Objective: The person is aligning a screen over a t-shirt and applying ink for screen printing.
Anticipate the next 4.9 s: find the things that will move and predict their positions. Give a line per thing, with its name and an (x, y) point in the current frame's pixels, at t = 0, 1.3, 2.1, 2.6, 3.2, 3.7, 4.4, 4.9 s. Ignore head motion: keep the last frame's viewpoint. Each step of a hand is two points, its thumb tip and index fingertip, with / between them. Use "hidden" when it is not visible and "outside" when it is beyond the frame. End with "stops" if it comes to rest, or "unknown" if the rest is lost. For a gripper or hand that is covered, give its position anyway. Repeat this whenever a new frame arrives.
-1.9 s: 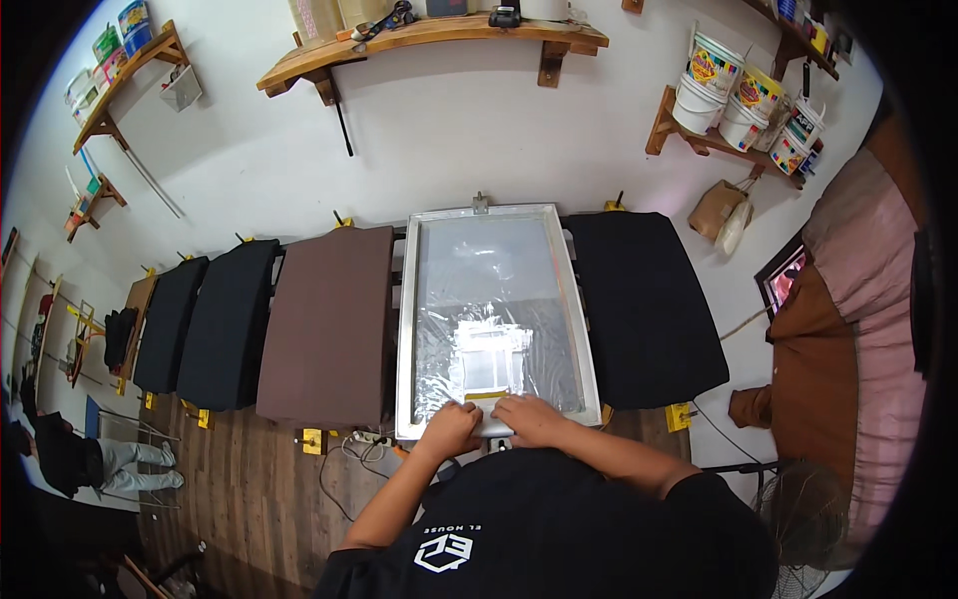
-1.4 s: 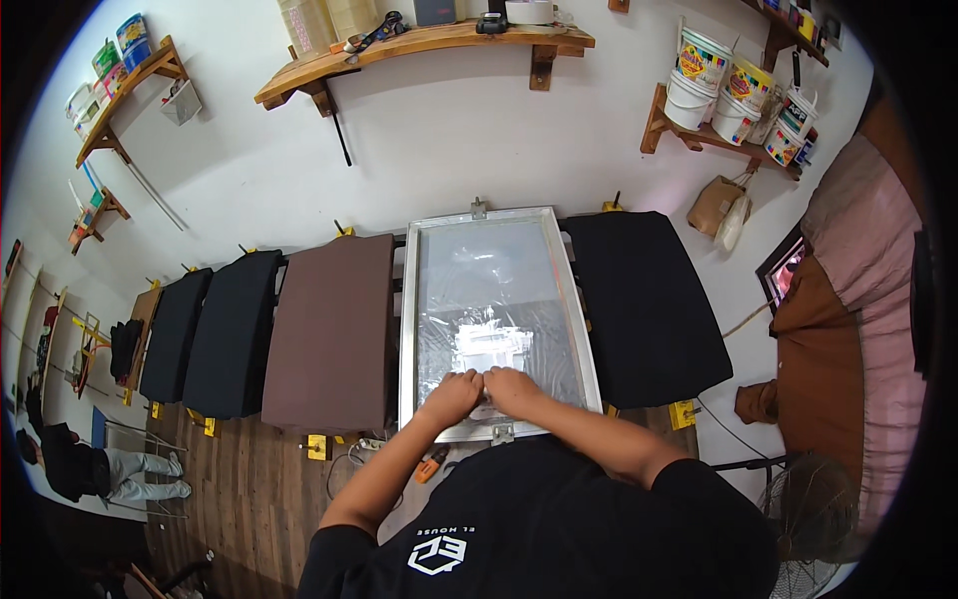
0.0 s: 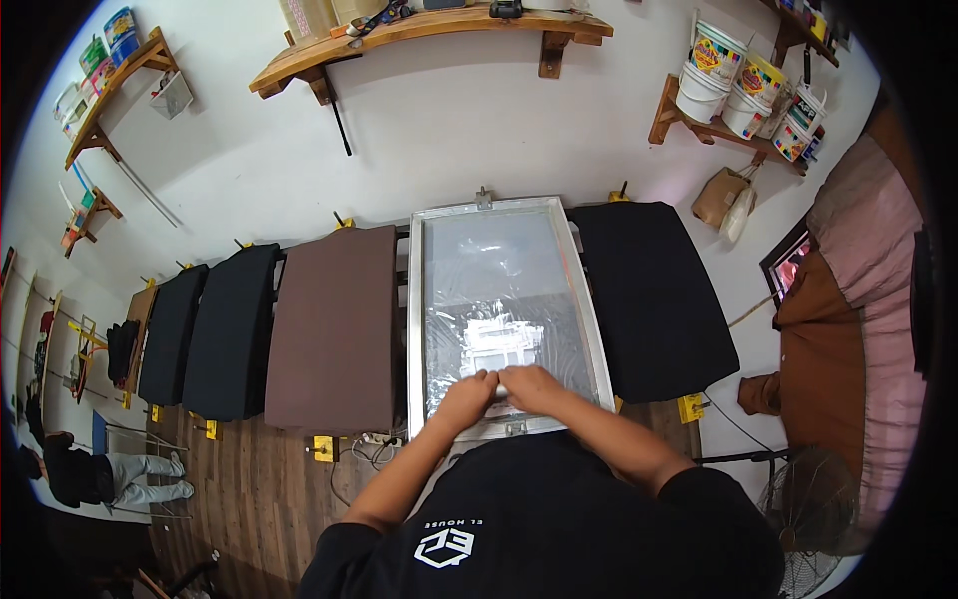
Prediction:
metal squeegee with yellow blade: (498, 389) (492, 338) (502, 395) (491, 348) (501, 392) (492, 341) (501, 379) (498, 376)
left hand: (491, 393)/(489, 383) (488, 352)/(485, 337) (493, 398)/(493, 386) (486, 357)/(486, 343) (491, 394)/(491, 385) (490, 353)/(489, 336) (494, 386)/(494, 372) (487, 379)/(490, 369)
right hand: (508, 393)/(506, 382) (504, 347)/(498, 338) (512, 398)/(509, 384) (501, 358)/(498, 344) (512, 398)/(509, 385) (502, 350)/(496, 338) (511, 387)/(508, 374) (510, 382)/(506, 368)

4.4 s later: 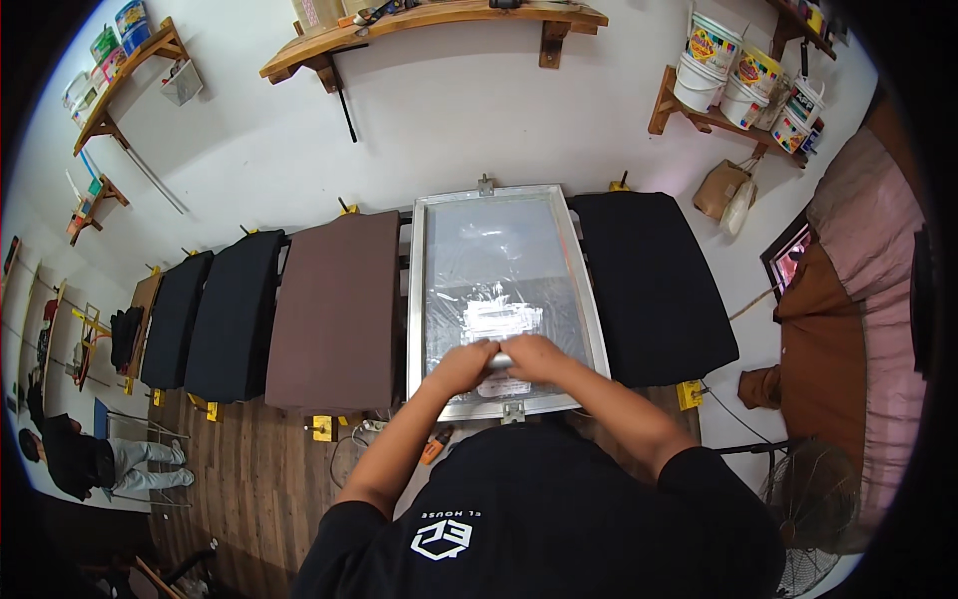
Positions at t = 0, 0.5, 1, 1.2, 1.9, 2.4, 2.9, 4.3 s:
metal squeegee with yellow blade: (500, 361) (498, 358) (502, 374) (494, 326) (500, 372) (496, 321) (502, 379) (501, 391)
left hand: (493, 366)/(493, 352) (486, 360)/(490, 350) (492, 375)/(492, 365) (490, 339)/(488, 324) (491, 374)/(492, 364) (487, 333)/(486, 321) (489, 380)/(491, 373) (492, 391)/(491, 382)
right hand: (510, 368)/(507, 355) (509, 364)/(505, 349) (512, 381)/(512, 367) (505, 338)/(504, 327) (510, 381)/(511, 365) (504, 334)/(503, 322) (512, 389)/(510, 372) (512, 397)/(510, 381)

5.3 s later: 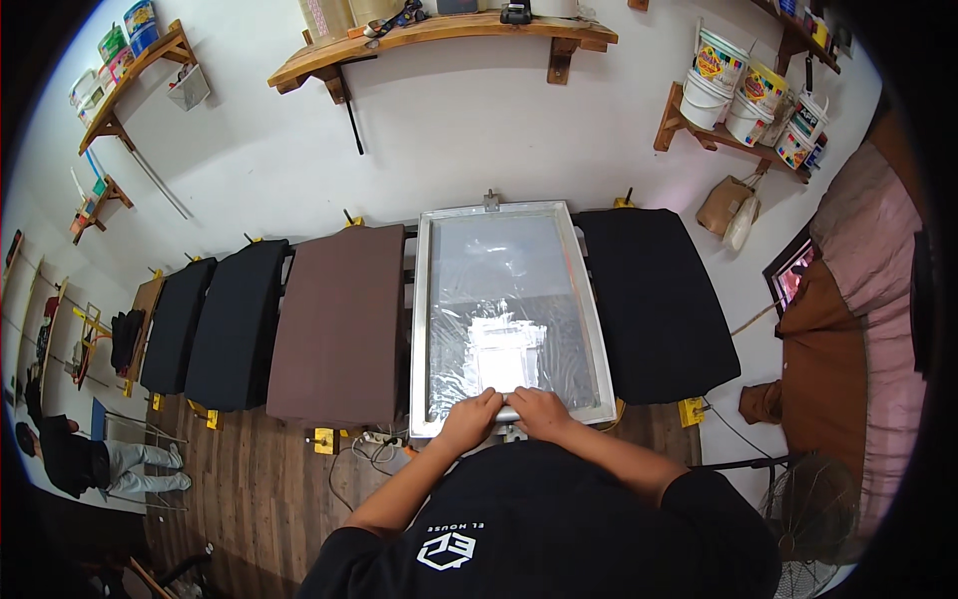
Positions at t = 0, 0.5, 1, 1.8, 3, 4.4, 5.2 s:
metal squeegee with yellow blade: (506, 410) (496, 333) (498, 360) (500, 358) (496, 335) (510, 407) (498, 346)
left hand: (493, 410)/(493, 403) (494, 346)/(490, 331) (494, 370)/(490, 353) (490, 365)/(491, 353) (493, 347)/(490, 331) (493, 408)/(495, 398) (493, 354)/(489, 341)
right hand: (518, 415)/(513, 402) (507, 345)/(503, 333) (507, 368)/(505, 355) (510, 367)/(506, 352) (508, 346)/(502, 331) (521, 414)/(516, 400) (511, 354)/(506, 345)

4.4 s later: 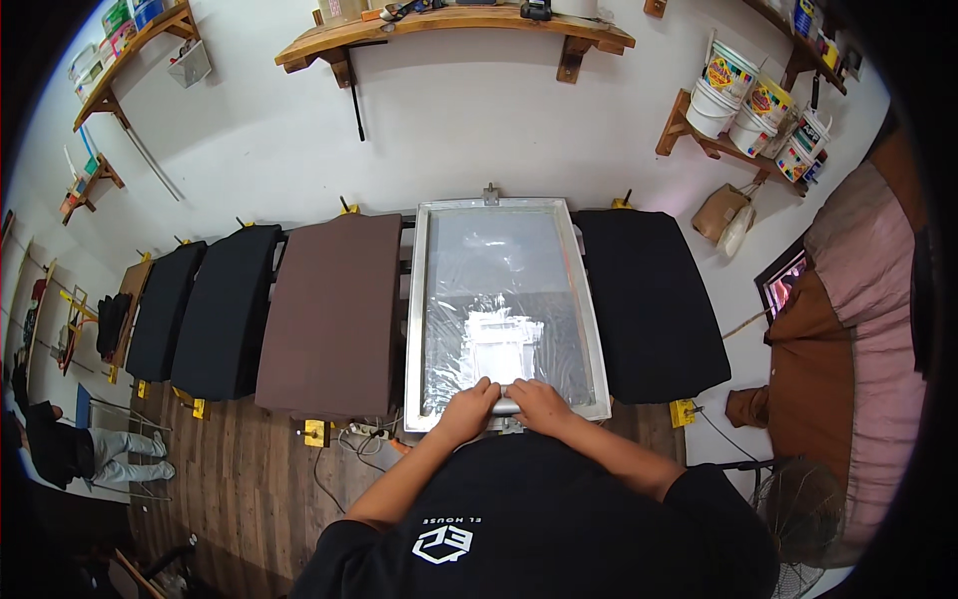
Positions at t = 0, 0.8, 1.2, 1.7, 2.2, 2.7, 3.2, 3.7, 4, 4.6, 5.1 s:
aluminium screen printing frame: (501, 307) (501, 307) (501, 307) (501, 307) (501, 307) (501, 307) (504, 313) (503, 309) (503, 306) (502, 281) (485, 292)
metal squeegee with yellow blade: (504, 403) (493, 342) (501, 404) (504, 412) (507, 412) (510, 412) (510, 412) (503, 418) (499, 417) stops
left hand: (489, 404)/(491, 393) (489, 350)/(486, 336) (489, 404)/(492, 392) (500, 432)/(497, 407) (458, 438)/(455, 425) (406, 413)/(404, 423) (424, 409)/(425, 411) (417, 374)/(412, 393) (417, 377)/(406, 402) (400, 363)/(393, 386) (387, 384)/(388, 407)
right hand: (516, 411)/(512, 396) (506, 350)/(502, 341) (518, 403)/(511, 396) (516, 429)/(510, 406) (514, 446)/(519, 419) (558, 419)/(567, 416) (597, 383)/(615, 379) (597, 368)/(603, 388) (595, 366)/(599, 387) (610, 350)/(618, 374) (599, 345)/(600, 361)

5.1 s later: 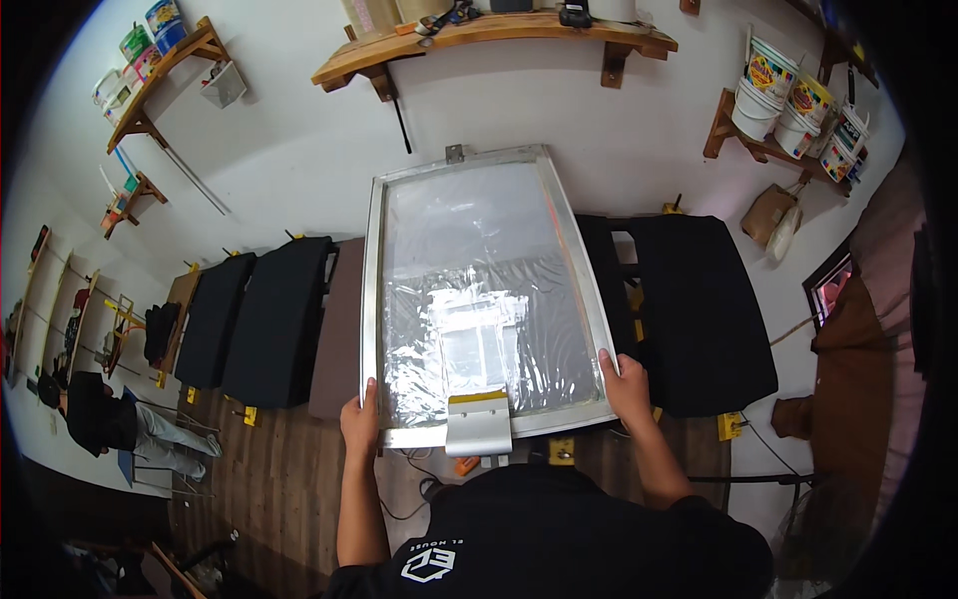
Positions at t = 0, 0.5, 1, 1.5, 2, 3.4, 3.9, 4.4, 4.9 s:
aluminium screen printing frame: (479, 292) (482, 309) (484, 311) (486, 308) (488, 308) (495, 317) stops
metal squeegee with yellow blade: (479, 424) (483, 420) (485, 413) (489, 408) (493, 409) (500, 412) (499, 418) stops
left hand: (371, 381)/(377, 406) (383, 382)/(384, 410) (393, 377)/(388, 397) (402, 374)/(394, 392) (408, 377)/(401, 394) (422, 385)/(411, 399) (423, 390)/(412, 406) stops
right hand: (603, 351)/(609, 371) (592, 360)/(600, 379) (592, 359)/(600, 378) (591, 356)/(601, 375) (593, 360)/(602, 379) (587, 364)/(596, 379) (585, 372)/(594, 384) (580, 378)/(589, 387) (584, 375)/(595, 380)

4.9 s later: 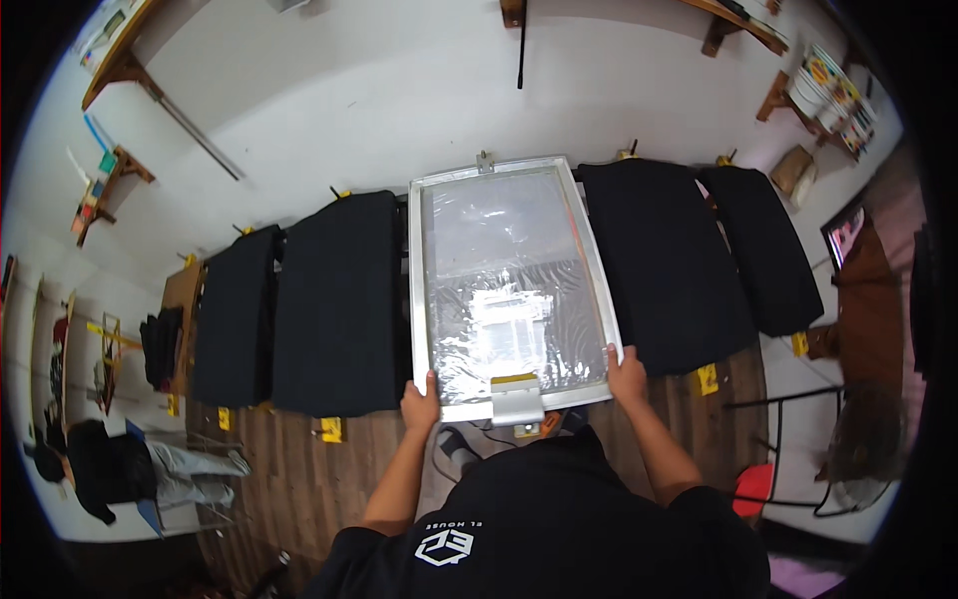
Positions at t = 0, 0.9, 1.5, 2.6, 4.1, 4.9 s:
metal squeegee with yellow blade: (516, 400) (518, 399) (511, 324) (515, 369) (490, 339) (502, 319)
left hand: (433, 372)/(422, 386) (504, 419)/(506, 395) (504, 338)/(499, 324) (499, 376)/(505, 358) (492, 353)/(478, 340) (497, 331)/(495, 315)
right hand: (613, 346)/(624, 352) (539, 412)/(527, 389) (521, 339)/(521, 326) (527, 371)/(519, 357) (510, 335)/(499, 331) (527, 325)/(519, 318)

